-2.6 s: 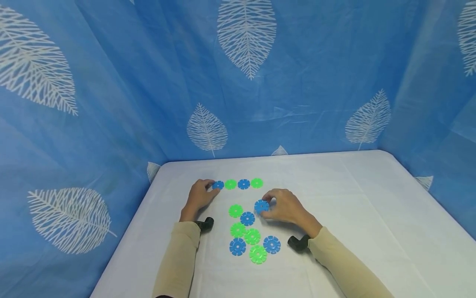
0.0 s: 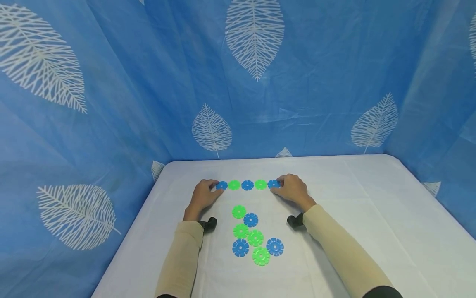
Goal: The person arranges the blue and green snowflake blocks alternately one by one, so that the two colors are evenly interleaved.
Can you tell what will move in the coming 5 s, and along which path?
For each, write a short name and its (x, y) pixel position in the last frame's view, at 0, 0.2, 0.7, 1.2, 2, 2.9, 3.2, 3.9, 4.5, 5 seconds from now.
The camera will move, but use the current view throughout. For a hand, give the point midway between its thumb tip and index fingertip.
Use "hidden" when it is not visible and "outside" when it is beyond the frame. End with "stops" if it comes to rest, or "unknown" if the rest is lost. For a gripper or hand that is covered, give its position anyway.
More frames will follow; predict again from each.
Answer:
green snowflake block: (256, 238) (256, 238) (256, 238) (256, 238) (256, 238) (255, 237) (255, 237) (254, 234) (256, 231) (268, 208)
right hand: (276, 186) (275, 185) (267, 188) (258, 220) (256, 241) (256, 240) (256, 239) (253, 236) (256, 235) (269, 211)

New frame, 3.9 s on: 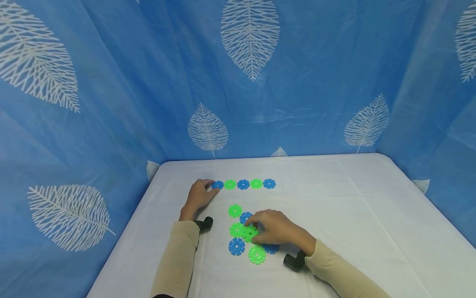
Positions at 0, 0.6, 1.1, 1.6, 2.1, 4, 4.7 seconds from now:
green snowflake block: (251, 233) (253, 231) (264, 207) (276, 181) (279, 178) (282, 184) (282, 184)
right hand: (250, 236) (253, 234) (265, 210) (277, 183) (280, 179) (288, 176) (277, 188)

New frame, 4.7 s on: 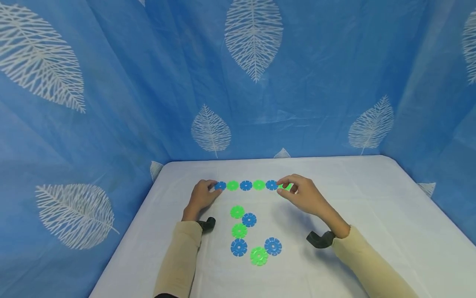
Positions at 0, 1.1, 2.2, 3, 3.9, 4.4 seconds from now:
blue snowflake block: (273, 247) (273, 247) (273, 247) (274, 246) (283, 219) (294, 182)
right hand: (279, 189) (275, 248) (275, 250) (276, 250) (286, 221) (297, 186)

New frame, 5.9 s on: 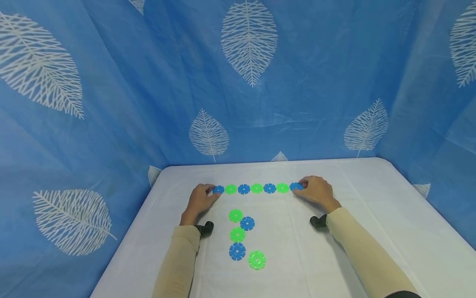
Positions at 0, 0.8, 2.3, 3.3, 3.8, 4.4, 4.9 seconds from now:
right hand: (299, 188) (298, 187) (256, 237) (259, 266) stops

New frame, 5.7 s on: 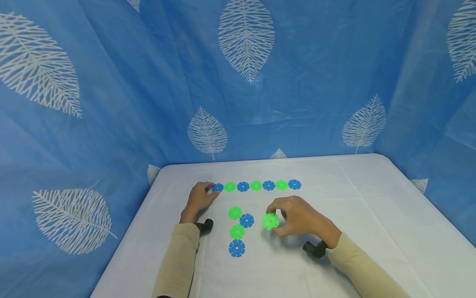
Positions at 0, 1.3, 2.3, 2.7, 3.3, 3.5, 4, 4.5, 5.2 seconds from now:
green snowflake block: (271, 221) (307, 180) stops
right hand: (271, 225) (309, 181) (310, 184) (305, 182) (280, 180) (269, 186) (256, 202) (251, 213) (248, 222)

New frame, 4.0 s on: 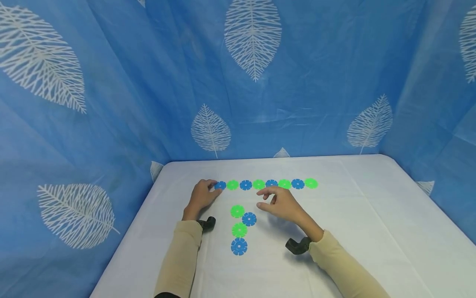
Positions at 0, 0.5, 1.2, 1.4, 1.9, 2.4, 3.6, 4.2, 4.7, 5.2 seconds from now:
blue snowflake block: (249, 219) (249, 219) (249, 218) (249, 219) (250, 219) (251, 219) (261, 203) (277, 186) (299, 174) (316, 172)
right hand: (259, 201) (253, 212) (250, 221) (250, 221) (251, 221) (252, 221) (263, 206) (280, 188) (301, 176) (318, 173)

